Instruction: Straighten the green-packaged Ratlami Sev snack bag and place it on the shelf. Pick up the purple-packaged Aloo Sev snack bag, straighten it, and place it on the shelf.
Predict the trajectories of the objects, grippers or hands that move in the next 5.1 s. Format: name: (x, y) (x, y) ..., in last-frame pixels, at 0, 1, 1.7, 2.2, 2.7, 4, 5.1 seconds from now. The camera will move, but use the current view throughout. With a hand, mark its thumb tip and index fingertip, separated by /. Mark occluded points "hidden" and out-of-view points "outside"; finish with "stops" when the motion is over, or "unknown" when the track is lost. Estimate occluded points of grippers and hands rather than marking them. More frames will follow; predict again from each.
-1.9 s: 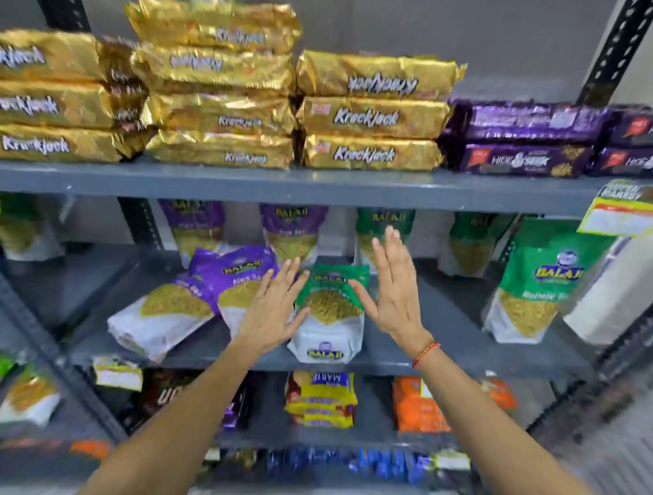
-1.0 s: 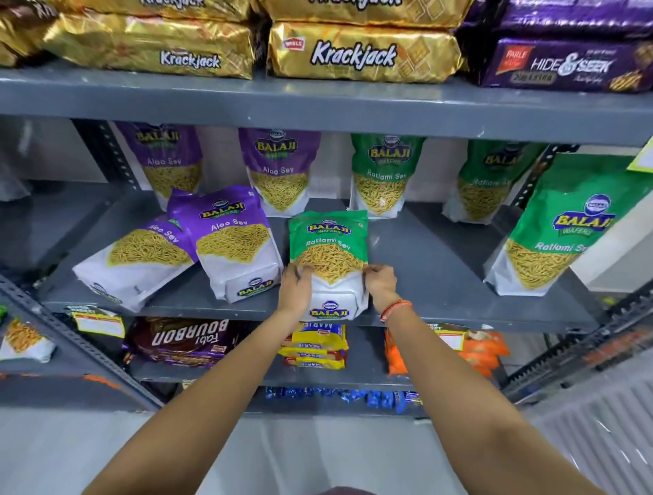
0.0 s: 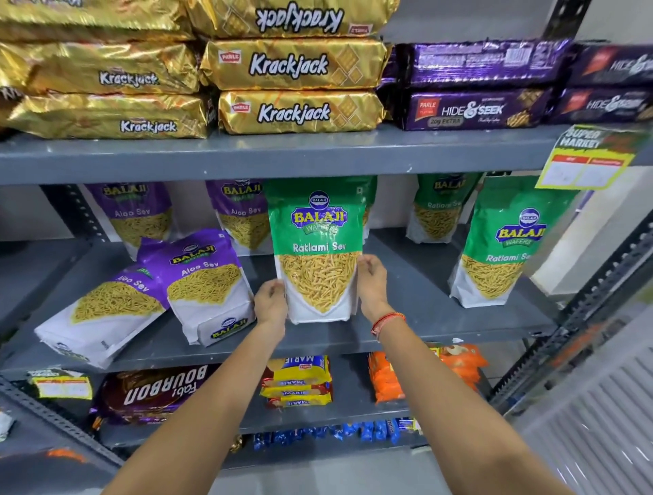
green Ratlami Sev snack bag: (319, 250) (392, 247) (403, 251) stops
purple Aloo Sev snack bag: (206, 286) (206, 286) (206, 286) (203, 285) (199, 261) (270, 253) (262, 248)
purple Aloo Sev snack bag: (107, 309) (107, 309) (107, 309) (107, 309) (107, 309) (107, 309) (128, 303)
left hand: (277, 284)/(280, 282) (349, 271)/(355, 273) (284, 269)/(287, 264) (200, 306)/(199, 321) (193, 318)/(190, 306) (257, 311)/(250, 285) (90, 314)/(82, 317)
right hand: (361, 261)/(353, 262) (427, 256)/(421, 259) (368, 297)/(364, 294) (230, 294)/(239, 307) (225, 333)/(243, 301) (283, 311)/(301, 286) (113, 320)/(128, 327)

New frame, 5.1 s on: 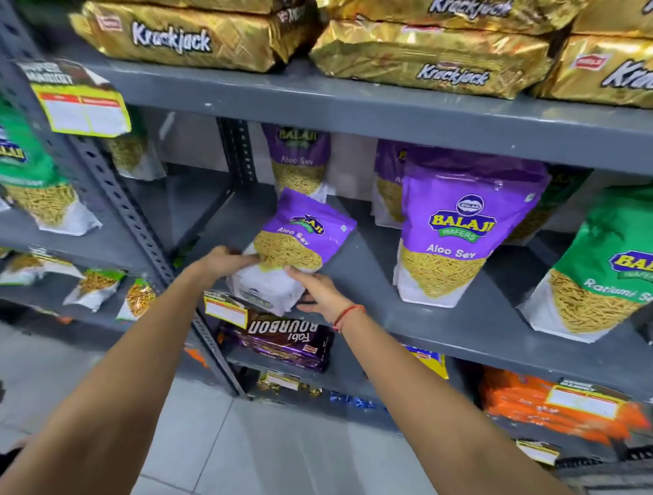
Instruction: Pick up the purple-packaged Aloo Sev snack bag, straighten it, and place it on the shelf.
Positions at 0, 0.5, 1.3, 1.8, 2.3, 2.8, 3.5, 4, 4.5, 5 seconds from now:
purple Aloo Sev snack bag: (456, 233) (456, 233) (456, 233) (456, 233) (456, 233) (456, 233) (456, 233) (426, 238) (418, 236) (417, 234)
purple Aloo Sev snack bag: (289, 252) (285, 214) (306, 219) (291, 213) (275, 209) (266, 208) (254, 213) stops
left hand: (264, 256)/(252, 255) (267, 273)/(266, 255) (287, 273)/(280, 247) (270, 276)/(265, 256) (257, 270)/(251, 253) (252, 268)/(247, 252) (399, 299)/(376, 262) (382, 297)/(376, 272) (381, 297)/(372, 270) (452, 322)/(446, 304)
right hand: (285, 269)/(291, 276) (297, 279)/(315, 248) (316, 275)/(332, 251) (293, 280)/(312, 261) (283, 275)/(301, 253) (278, 274)/(297, 255) (444, 287)/(485, 282) (412, 296)/(433, 282) (410, 295)/(430, 278) (577, 333)/(600, 336)

